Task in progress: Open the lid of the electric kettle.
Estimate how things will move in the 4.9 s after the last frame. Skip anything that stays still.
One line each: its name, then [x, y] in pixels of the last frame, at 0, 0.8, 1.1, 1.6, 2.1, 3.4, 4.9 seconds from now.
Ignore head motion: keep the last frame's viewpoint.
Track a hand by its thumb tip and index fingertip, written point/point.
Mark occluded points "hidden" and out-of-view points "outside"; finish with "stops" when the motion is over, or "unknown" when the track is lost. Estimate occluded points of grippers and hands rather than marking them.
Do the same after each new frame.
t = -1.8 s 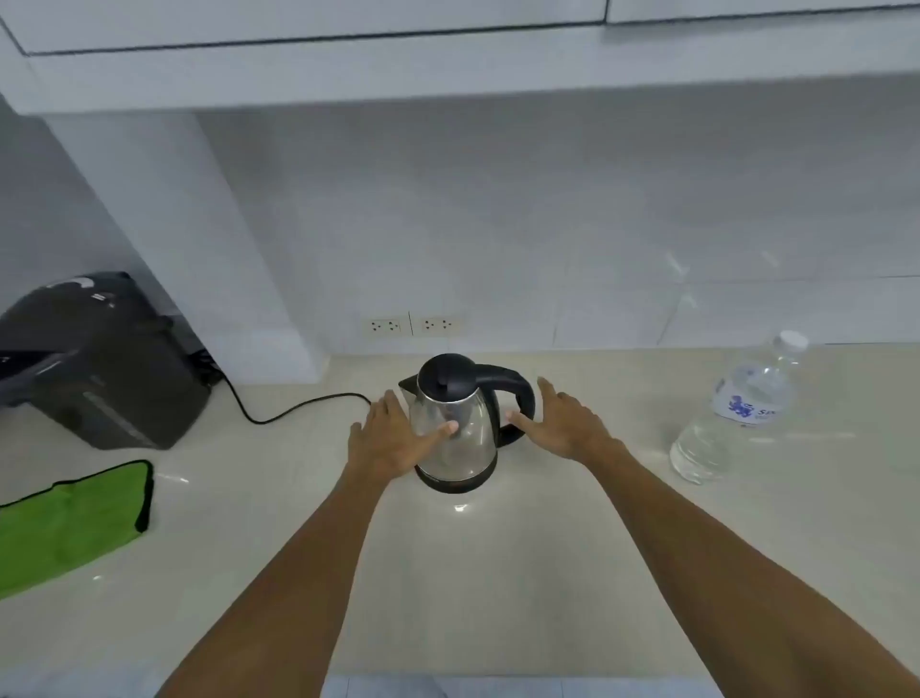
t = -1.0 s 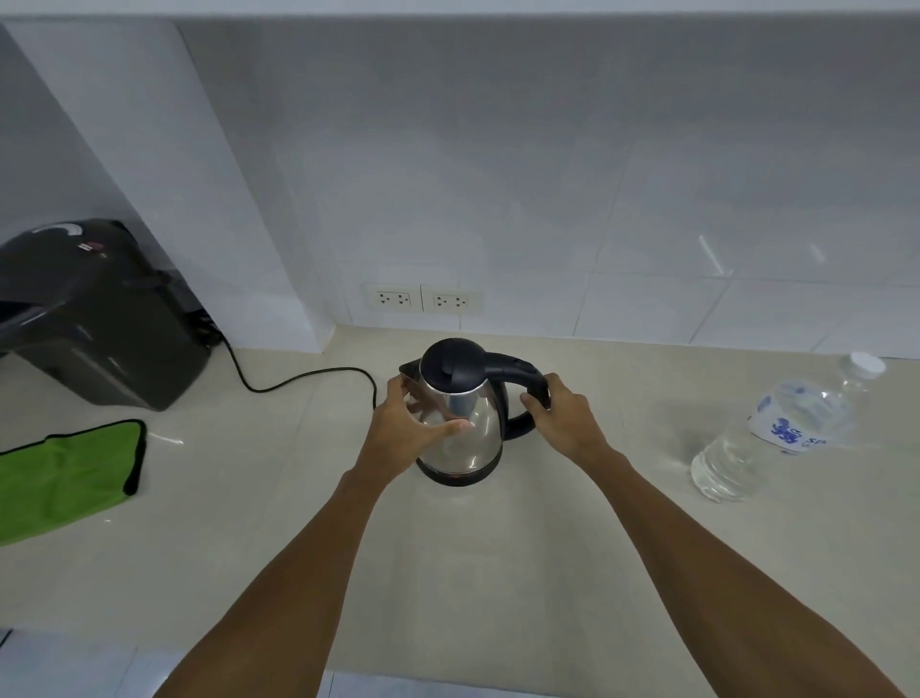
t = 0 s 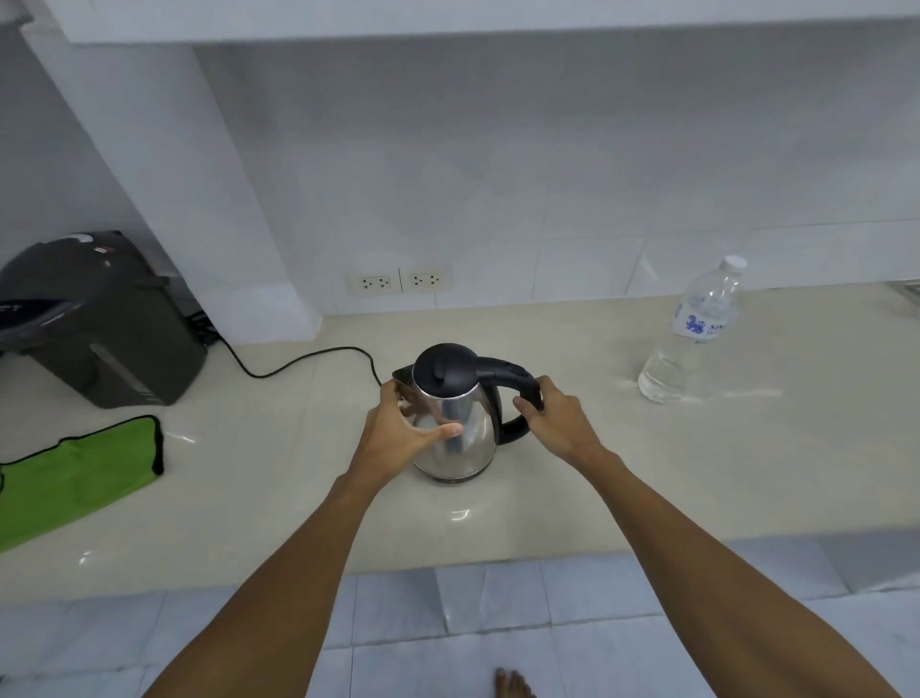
stainless steel electric kettle: [453, 416] [449, 455] [452, 455] [448, 461] [445, 462] [447, 460] [450, 456]
black kettle lid: [446, 370] [445, 410] [443, 409] [431, 405] [428, 407] [450, 385] [524, 388]
left hand: [462, 428]/[417, 384] [460, 469]/[410, 421] stops
right hand: [521, 398]/[529, 397] [515, 435]/[523, 431] [524, 449]/[526, 422] [421, 398]/[440, 374] [430, 404]/[444, 379] [463, 377]/[460, 365] [536, 405]/[527, 391]

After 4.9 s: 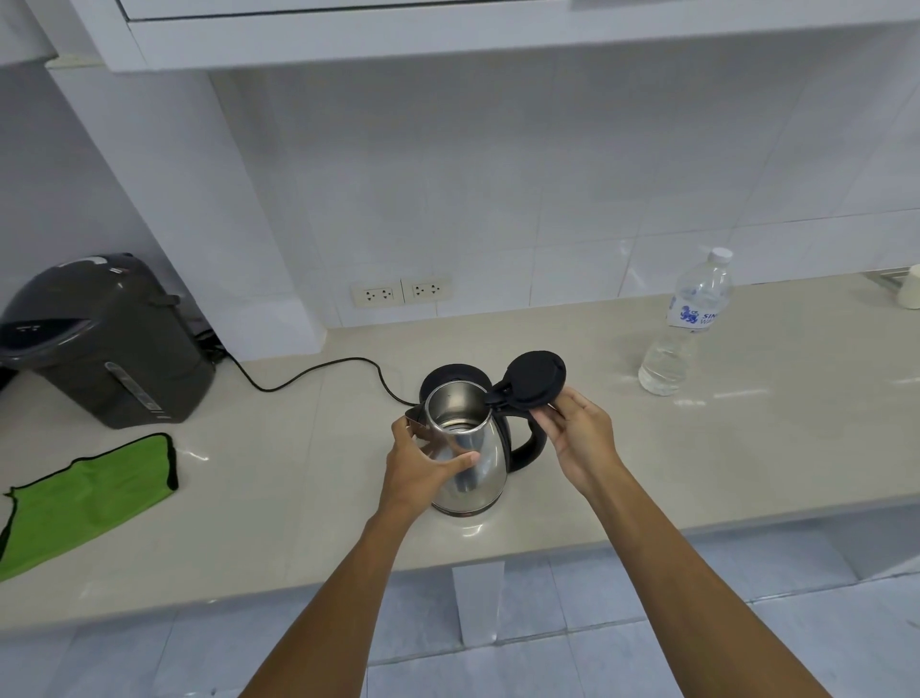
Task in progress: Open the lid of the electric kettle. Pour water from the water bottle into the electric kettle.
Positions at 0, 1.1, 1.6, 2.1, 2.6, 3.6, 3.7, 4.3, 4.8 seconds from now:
clear plastic water bottle: [684, 325] [684, 325] [684, 325] [684, 325] [689, 328] [688, 361] [684, 379] [574, 483] [395, 491]
white bottle cap: [720, 255] [720, 255] [720, 255] [720, 255] [717, 253] [731, 264] [733, 279] [633, 351] [518, 347]
left hand: [479, 457]/[425, 420] [554, 402]/[496, 347] [737, 387]/[671, 315] [738, 335]/[670, 301] [718, 338]/[671, 324] [717, 383]/[680, 353] [715, 403]/[675, 368] [612, 518]/[580, 463] [427, 518]/[400, 465]
right hand: [546, 394]/[537, 381] [635, 405]/[654, 367] [726, 352]/[756, 303] [725, 280]/[738, 246] [706, 250]/[731, 255] [722, 262]/[741, 275] [728, 277]/[727, 287] [613, 357]/[624, 368] [514, 358]/[493, 344]

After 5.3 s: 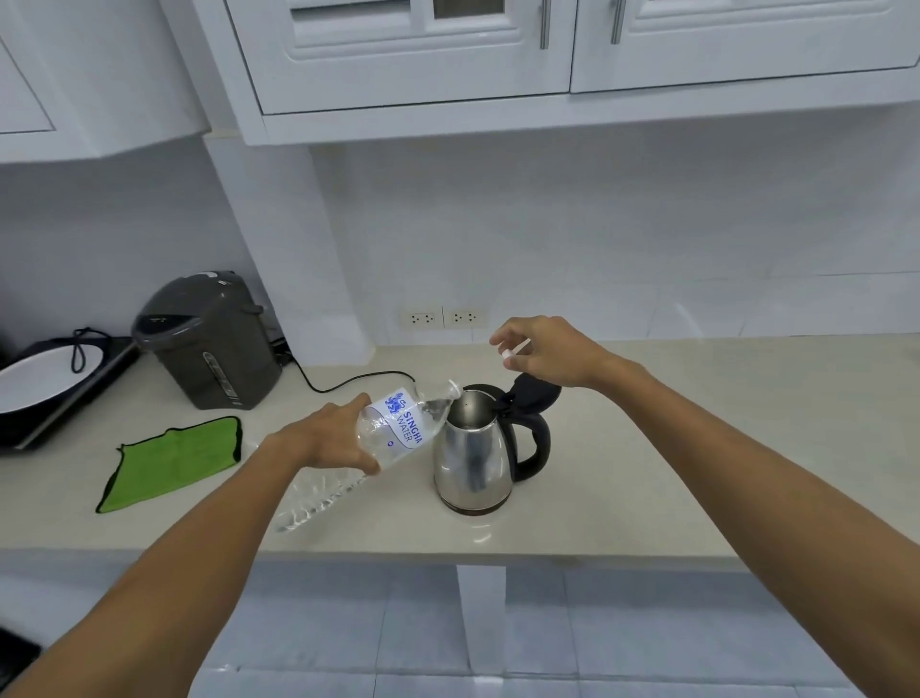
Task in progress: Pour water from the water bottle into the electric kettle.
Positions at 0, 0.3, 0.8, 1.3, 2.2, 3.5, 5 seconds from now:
clear plastic water bottle: [367, 452] [357, 453] [361, 450] [360, 450] [368, 454] [383, 451] [463, 473]
white bottle cap: [513, 350] [514, 352] [521, 360] [519, 361] [519, 368] [513, 368] [519, 362]
left hand: [380, 471]/[370, 414] [368, 479]/[363, 426] [369, 475]/[365, 423] [366, 474]/[362, 423] [373, 479]/[371, 426] [394, 474]/[384, 427] [488, 494]/[475, 436]
right hand: [507, 360]/[496, 346] [508, 362]/[496, 348] [515, 370]/[503, 355] [513, 371]/[501, 357] [513, 375]/[501, 361] [508, 376]/[497, 369] [518, 362]/[539, 366]

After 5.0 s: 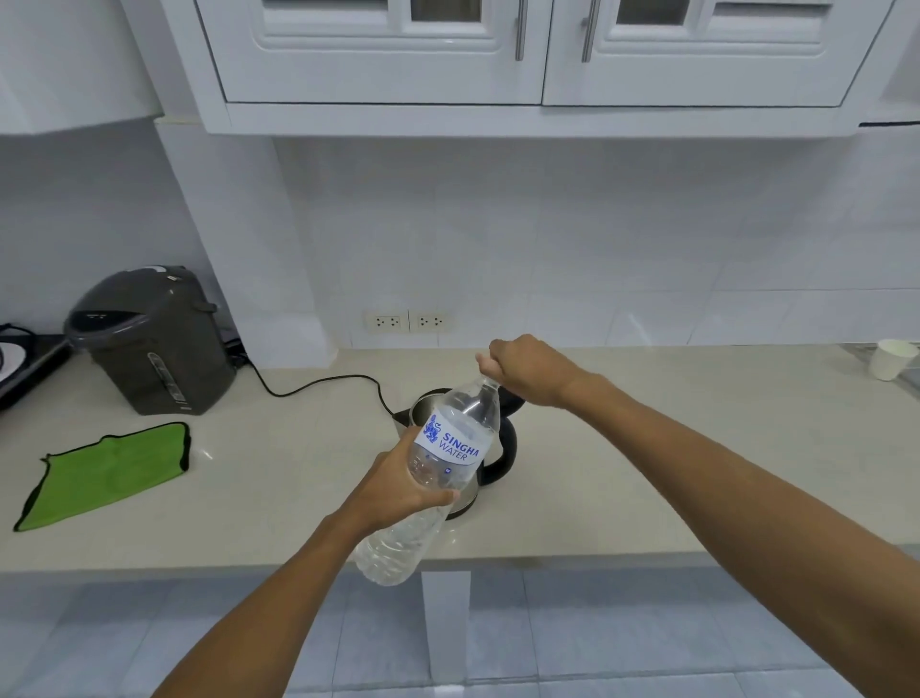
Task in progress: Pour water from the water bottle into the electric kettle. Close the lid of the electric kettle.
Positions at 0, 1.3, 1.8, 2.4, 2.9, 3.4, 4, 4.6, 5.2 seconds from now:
black kettle lid: [509, 400] [509, 400] [509, 400] [509, 400] [509, 400] [509, 400] [509, 400] [482, 381] [437, 394]
clear plastic water bottle: [433, 476] [650, 401] [658, 355] [654, 348] stops
white bottle cap: [490, 366] [675, 333] [667, 302] [666, 301] [674, 293] stops
left hand: [458, 497]/[445, 439] [668, 428]/[636, 397] [672, 372]/[643, 351] [664, 375]/[638, 354] [660, 360]/[627, 336] [646, 336]/[606, 303] [483, 381]/[444, 348] [442, 451]/[412, 406] [440, 454]/[413, 414]
right hand: [489, 365]/[509, 369] [654, 373]/[664, 344] [662, 335]/[668, 314] [658, 335]/[669, 313] [674, 363]/[689, 332] [645, 360]/[667, 314] [513, 407]/[524, 338] [486, 405]/[483, 356] [432, 419]/[422, 369]

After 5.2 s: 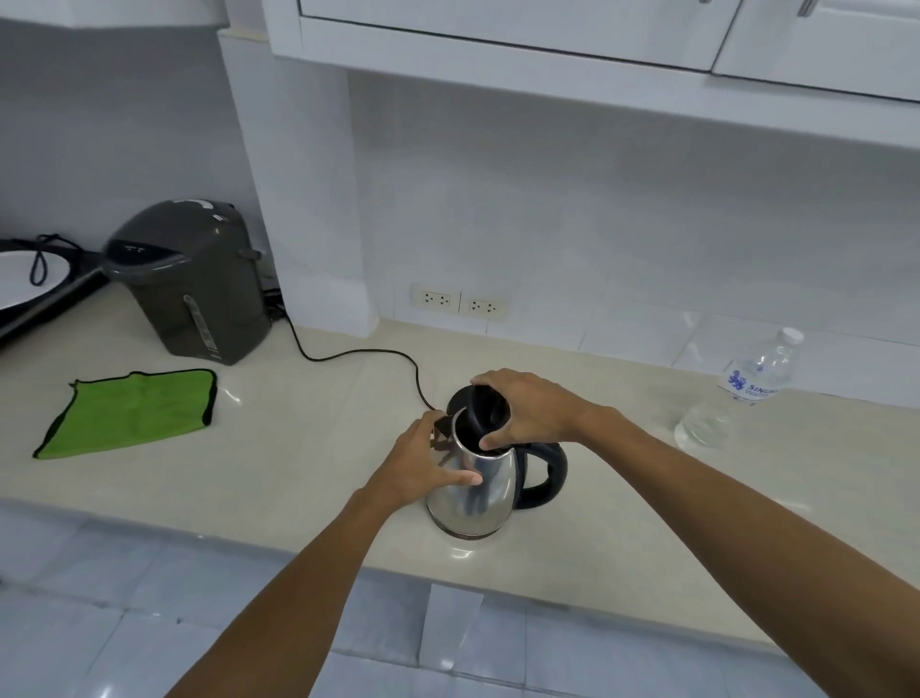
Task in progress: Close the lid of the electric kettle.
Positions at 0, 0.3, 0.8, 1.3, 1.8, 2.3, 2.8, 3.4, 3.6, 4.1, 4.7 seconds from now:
stainless steel electric kettle: [474, 476] [475, 479] [474, 476] [475, 475] [474, 475] [470, 475] [486, 433] [489, 381] [486, 385] [484, 391] [486, 397]
black kettle lid: [487, 409] [477, 420] [474, 425] [475, 425] [484, 428] [484, 427] [505, 380] [509, 326] [504, 328] [499, 333] [502, 339]
left hand: [481, 481]/[455, 423] [483, 480]/[455, 421] [484, 479]/[457, 421] [482, 480]/[454, 423] [480, 481]/[453, 419] [480, 480]/[459, 430] [502, 426]/[484, 380] [512, 360]/[490, 324] [509, 358]/[482, 328] [502, 364]/[477, 332] [501, 376]/[481, 339]
right hand: [480, 442]/[476, 378] [474, 452]/[470, 393] [473, 460]/[469, 407] [470, 460]/[467, 400] [543, 486]/[564, 442] [554, 466]/[558, 459] [574, 417]/[576, 412] [567, 354]/[569, 354] [560, 354]/[563, 355] [556, 359]/[559, 358] [558, 364]/[561, 368]

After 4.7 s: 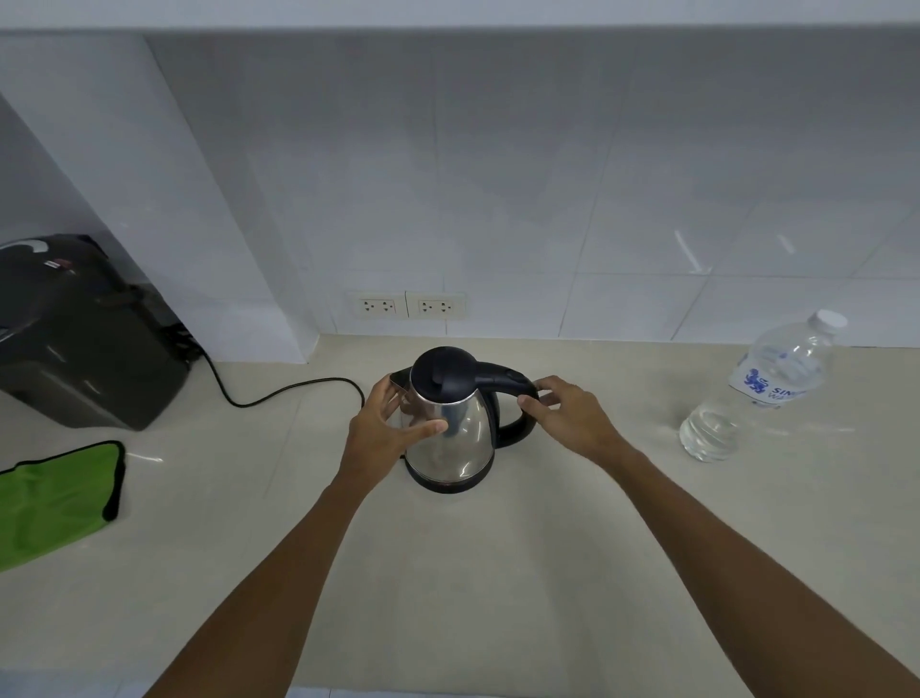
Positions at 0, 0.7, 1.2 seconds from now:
right hand: [521, 396]/[528, 395] [527, 371]/[525, 390] [527, 371]/[525, 391]

